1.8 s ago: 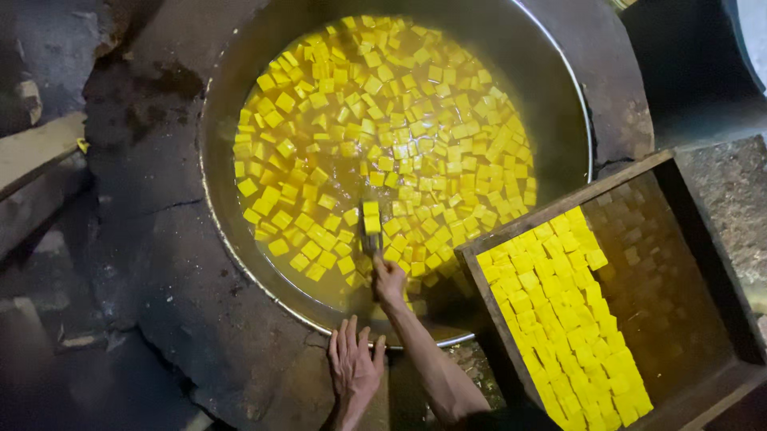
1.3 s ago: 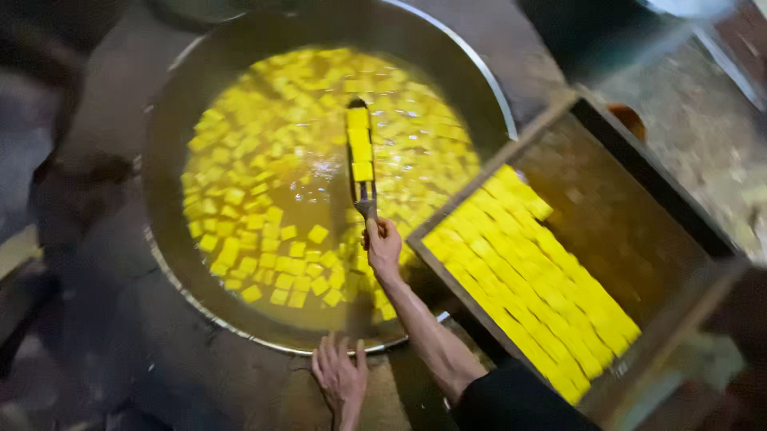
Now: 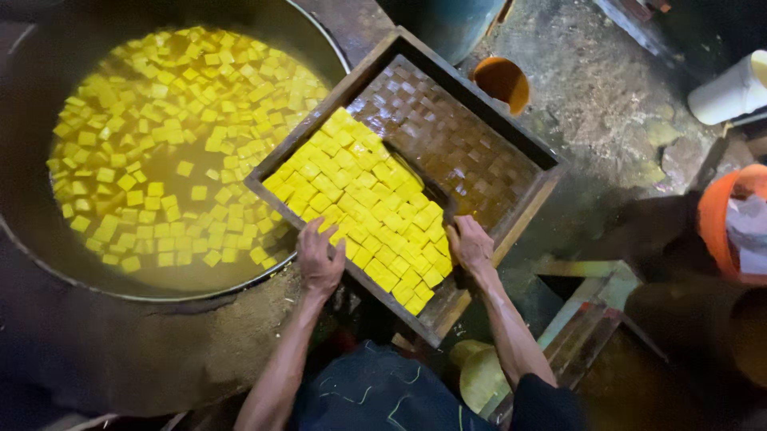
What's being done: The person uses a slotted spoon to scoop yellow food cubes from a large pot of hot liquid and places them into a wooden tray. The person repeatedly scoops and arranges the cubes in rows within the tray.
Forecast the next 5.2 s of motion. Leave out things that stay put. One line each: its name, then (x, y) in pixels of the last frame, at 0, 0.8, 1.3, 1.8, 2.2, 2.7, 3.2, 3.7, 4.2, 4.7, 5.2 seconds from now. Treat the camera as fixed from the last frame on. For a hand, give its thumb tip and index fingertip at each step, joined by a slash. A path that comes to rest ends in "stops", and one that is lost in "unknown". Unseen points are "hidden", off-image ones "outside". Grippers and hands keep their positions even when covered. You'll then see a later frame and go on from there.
long slotted metal spatula: (422, 182) (228, 210) (167, 200) (209, 182) (187, 152) (256, 130) (478, 219) (503, 222) (495, 243) (513, 275) (403, 258)
square wooden tray: (405, 186) (405, 186) (405, 186) (405, 186) (405, 186) (405, 186) (405, 186) (405, 186) (405, 186) (404, 188) (413, 202)
scoopful of yellow tofu cubes: hidden hidden (133, 187) (184, 169) (164, 130) (238, 111) (465, 199) (449, 220) (449, 220) (449, 220) hidden
left hand: (342, 239)/(332, 227) (227, 274)/(211, 270) (241, 284)/(230, 284) (244, 287)/(235, 286) (241, 290)/(230, 290) (233, 297)/(218, 298) (228, 275)/(219, 271) (381, 228)/(377, 216) (425, 227)/(424, 205) (282, 170)/(268, 163) (267, 197)/(253, 189)
right hand: (453, 224)/(460, 217) (252, 220)/(270, 220) (190, 211)/(209, 211) (231, 203)/(247, 211) (197, 174)/(212, 179) (308, 190)/(311, 191) (506, 263)/(517, 260) (525, 271)/(537, 268) (530, 294)/(541, 291) (486, 319)/(483, 324) (505, 281)/(509, 288)

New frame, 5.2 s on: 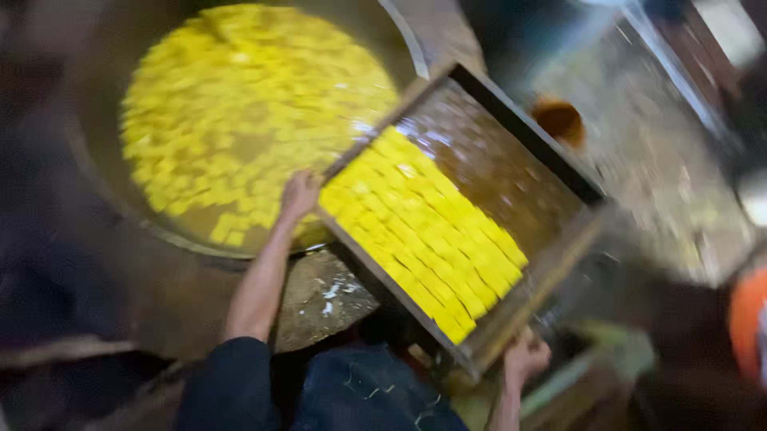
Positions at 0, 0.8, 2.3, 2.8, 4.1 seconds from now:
long slotted metal spatula: (431, 271) (273, 199) (252, 114) (415, 138) (470, 219)
square wooden tray: (461, 219) (446, 198) stops
scoopful of yellow tofu cubes: hidden hidden (248, 98) (409, 118) (433, 177)
left hand: (322, 177)/(310, 166) (271, 232)/(259, 231) (272, 250)/(261, 249) (256, 246)/(249, 238) (438, 157)/(445, 155)
right hand: (529, 322)/(529, 331) (294, 221)/(304, 233) (262, 155)/(265, 165) (434, 191)/(437, 197) (490, 269)/(500, 275)

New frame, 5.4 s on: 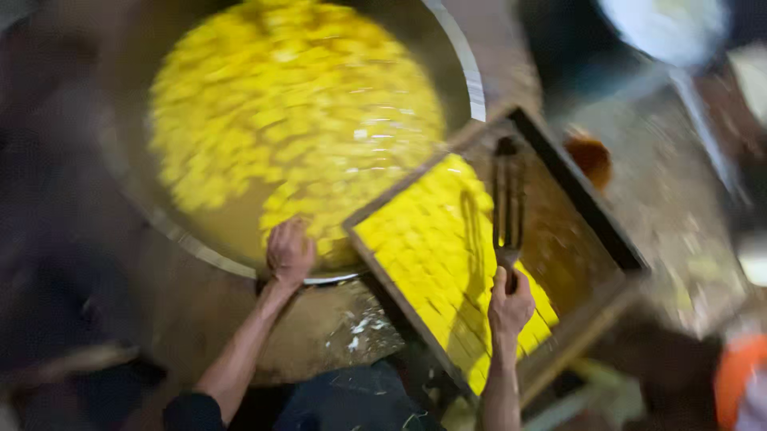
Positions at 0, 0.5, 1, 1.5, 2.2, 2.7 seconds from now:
long slotted metal spatula: (508, 206) (299, 195) (278, 156) (310, 164) (315, 94) (518, 262)
scoopful of yellow tofu cubes: hidden hidden (258, 146) (310, 161) (314, 78) (513, 246)
left hand: (313, 238)/(310, 224) (278, 263)/(258, 248) (286, 275)/(267, 261) (283, 276)/(266, 263) (267, 283)/(251, 268) (283, 248)/(275, 232)
right hand: (498, 270)/(501, 271) (320, 226)/(326, 245) (292, 174)/(309, 179) (322, 199)/(329, 211) (348, 171)/(348, 174) (529, 311)/(538, 311)

